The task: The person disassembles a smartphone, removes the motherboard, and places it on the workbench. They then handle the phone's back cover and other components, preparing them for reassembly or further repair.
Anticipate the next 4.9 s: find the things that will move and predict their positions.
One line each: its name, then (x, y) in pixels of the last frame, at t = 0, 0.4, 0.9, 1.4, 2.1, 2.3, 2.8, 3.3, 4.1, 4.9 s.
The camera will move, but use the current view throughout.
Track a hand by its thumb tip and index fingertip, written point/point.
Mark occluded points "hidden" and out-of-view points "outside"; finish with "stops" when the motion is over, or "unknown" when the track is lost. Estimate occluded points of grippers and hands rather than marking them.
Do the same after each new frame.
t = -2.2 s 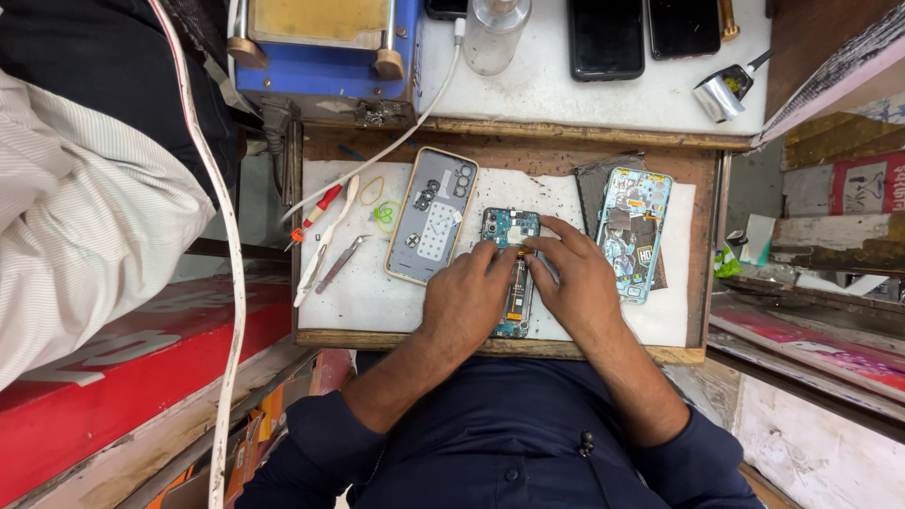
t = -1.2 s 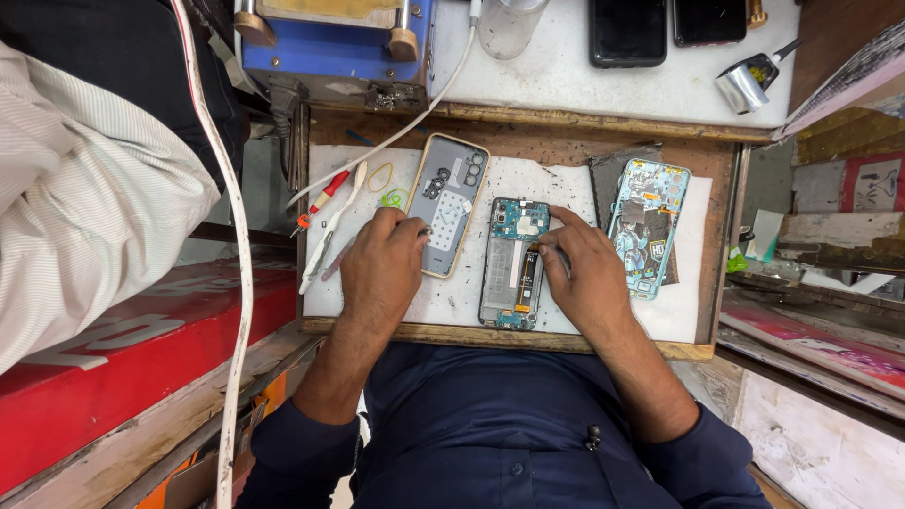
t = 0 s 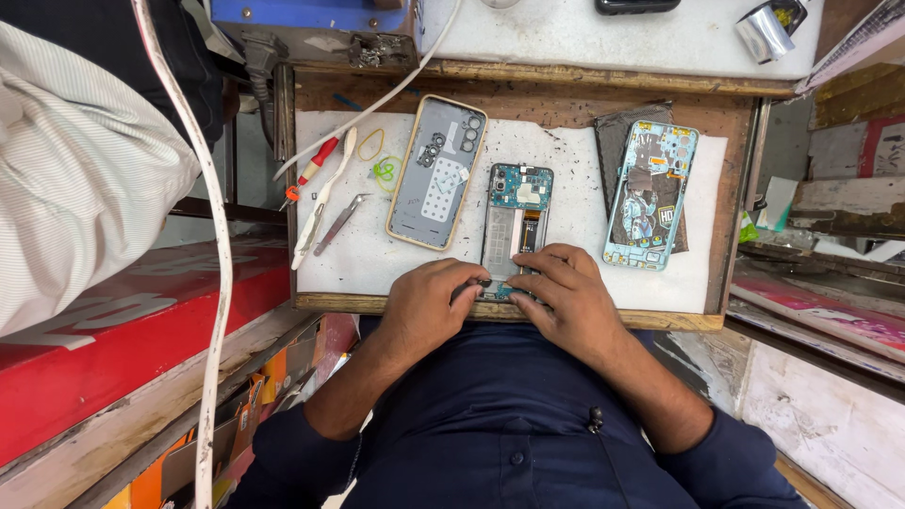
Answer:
black camera lens bracket: (430, 148) (430, 148) (430, 148) (430, 148) (430, 148) (430, 148) hidden hidden hidden (383, 181)
small silver SIM tray: (452, 170) (452, 170) (452, 170) (452, 170) (452, 170) (452, 170) (460, 171) (454, 167) (534, 146) (534, 146)
left hand: (479, 290)/(484, 274) (484, 294)/(489, 284) (484, 297)/(486, 284) (485, 294)/(487, 275) (427, 195)/(421, 169) (452, 204)/(443, 177) (458, 181)/(459, 164) (454, 175)/(447, 166) (464, 131)/(465, 107) (379, 186)/(372, 176)
right hand: (516, 302)/(513, 281) (514, 301)/(515, 282) (515, 299)/(516, 281) (522, 288)/(522, 274) (545, 271)/(541, 260) (547, 272)/(542, 262) (550, 265)/(546, 256) (544, 262)/(539, 253) (539, 267)/(535, 255) (549, 266)/(545, 257)

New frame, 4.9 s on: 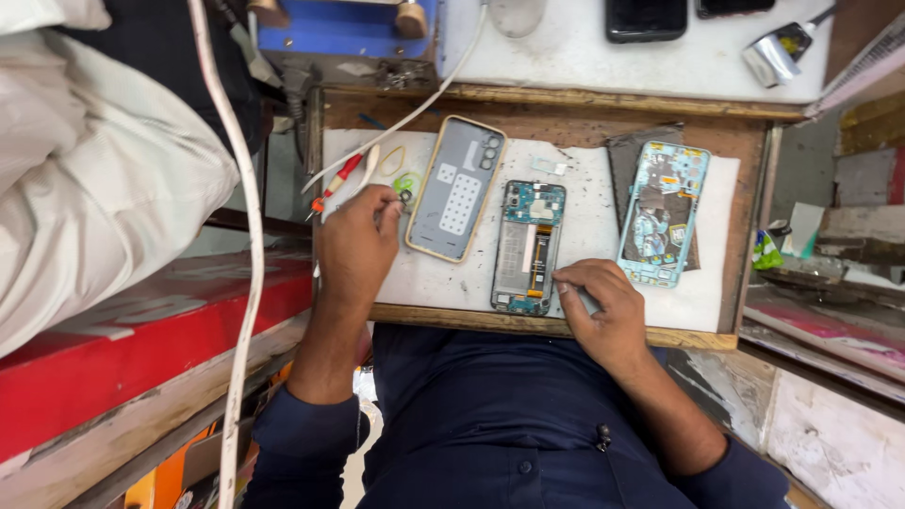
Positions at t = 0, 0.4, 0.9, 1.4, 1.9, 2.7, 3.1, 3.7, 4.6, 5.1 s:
black camera lens bracket: (403, 197) hidden hidden hidden (398, 219) stops
left hand: (400, 202)/(393, 193) (423, 221)/(422, 210) (414, 223)/(416, 217) (417, 230)/(416, 208) (433, 240)/(439, 220) (462, 246)/(463, 243) (465, 237)/(464, 229) (470, 244)/(473, 245) (469, 233)/(471, 233) (474, 254)/(471, 255)

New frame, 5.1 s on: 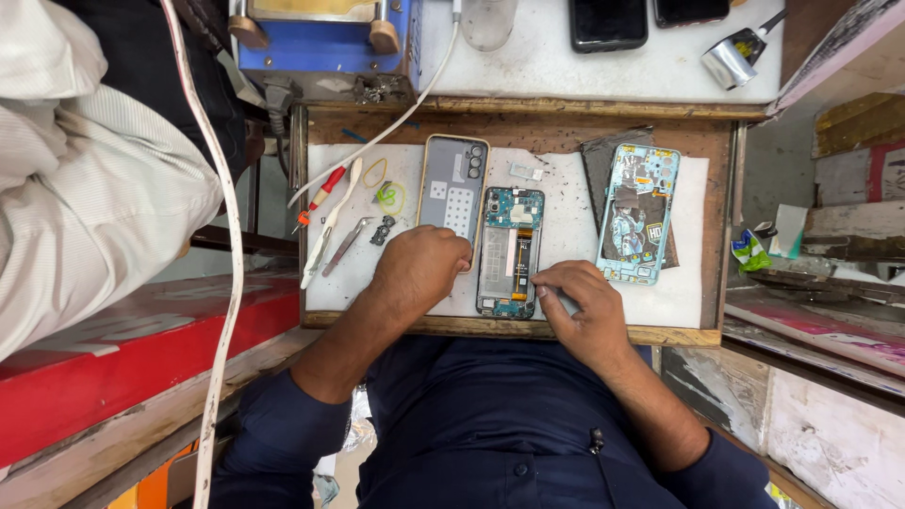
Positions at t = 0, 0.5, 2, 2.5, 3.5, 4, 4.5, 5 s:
left hand: (462, 263)/(459, 265) (452, 247)/(462, 240) (405, 278)/(401, 276) (450, 266)/(453, 259) (444, 273)/(441, 264) (457, 282)/(451, 269) (463, 270)/(447, 230) (467, 269)/(447, 226)
right hand: (542, 289)/(536, 279) (542, 289)/(537, 277) (544, 290)/(540, 279) (545, 290)/(539, 279) (545, 297)/(538, 285) (474, 272)/(474, 225) (473, 280)/(490, 208) (471, 281)/(487, 208)

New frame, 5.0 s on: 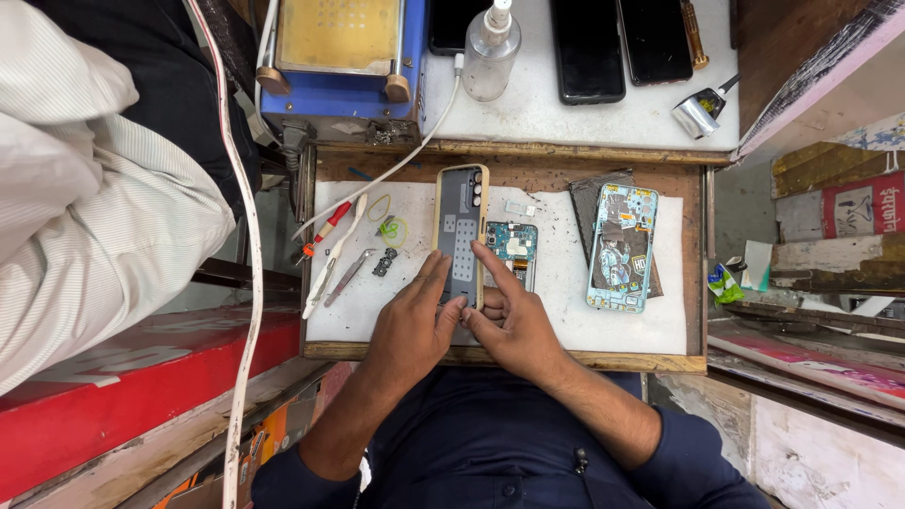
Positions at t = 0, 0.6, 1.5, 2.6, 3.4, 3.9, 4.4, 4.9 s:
grey-blue phone back cover: (460, 238) (456, 240) (451, 239) (360, 229) (402, 200) stops
left hand: (461, 300)/(442, 259) (461, 299)/(441, 257) (458, 294)/(446, 284) (324, 292)/(322, 288) (368, 242)/(362, 241) (380, 280)/(379, 265) (491, 346)/(490, 320) (388, 277)/(370, 261)
right hand: (466, 312)/(481, 242) (463, 312)/(465, 249) (469, 303)/(483, 238) (481, 288)/(477, 260) (545, 326)/(541, 313) (549, 317)/(534, 293) (548, 326)/(547, 308) (549, 321)/(548, 302)

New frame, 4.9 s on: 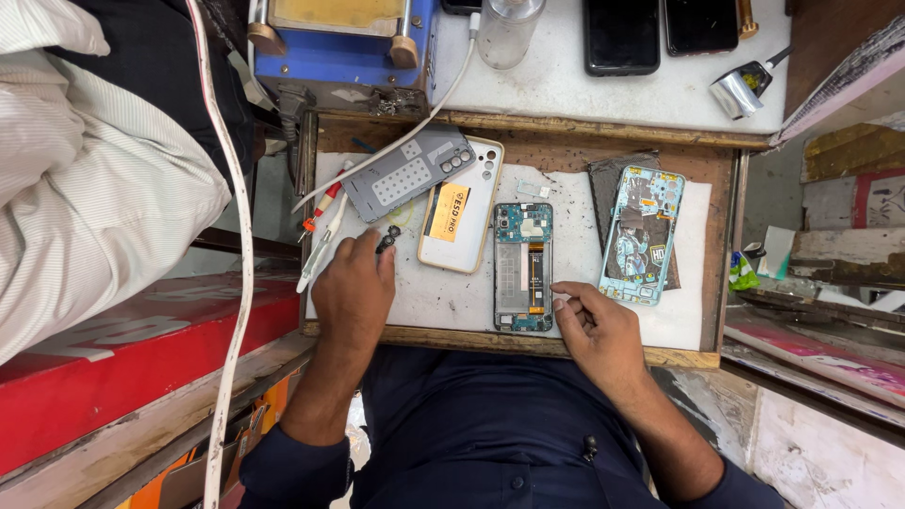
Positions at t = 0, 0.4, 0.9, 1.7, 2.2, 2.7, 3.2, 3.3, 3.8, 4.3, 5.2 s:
black camera lens bracket: (387, 239) (440, 296) (453, 286) stops
left hand: (393, 253)/(375, 235) (438, 301)/(428, 294) (389, 254)/(385, 231) (402, 257)/(400, 238) (402, 287)/(399, 277) (405, 279)/(402, 281) (400, 280)/(401, 267) (403, 281)/(404, 271) (406, 275)/(408, 268) (422, 262)/(422, 261) (435, 249)/(435, 240)

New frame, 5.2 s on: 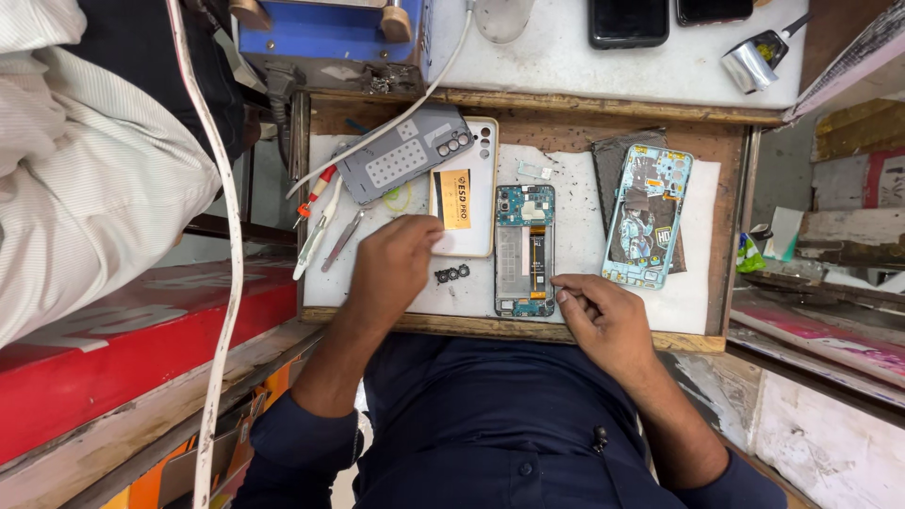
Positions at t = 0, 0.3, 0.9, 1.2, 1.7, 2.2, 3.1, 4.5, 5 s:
grey-blue phone back cover: (404, 153) (404, 153) (404, 153) (404, 153) (404, 153) (404, 153) (404, 153) (417, 167) (427, 200)
left hand: (434, 234)/(434, 225) (372, 238)/(364, 230) (414, 265)/(409, 270) (450, 241)/(439, 236) (406, 217)/(401, 202) (404, 231)/(406, 224) (443, 244)/(450, 233) (366, 198)/(364, 179) (341, 224)/(325, 197)

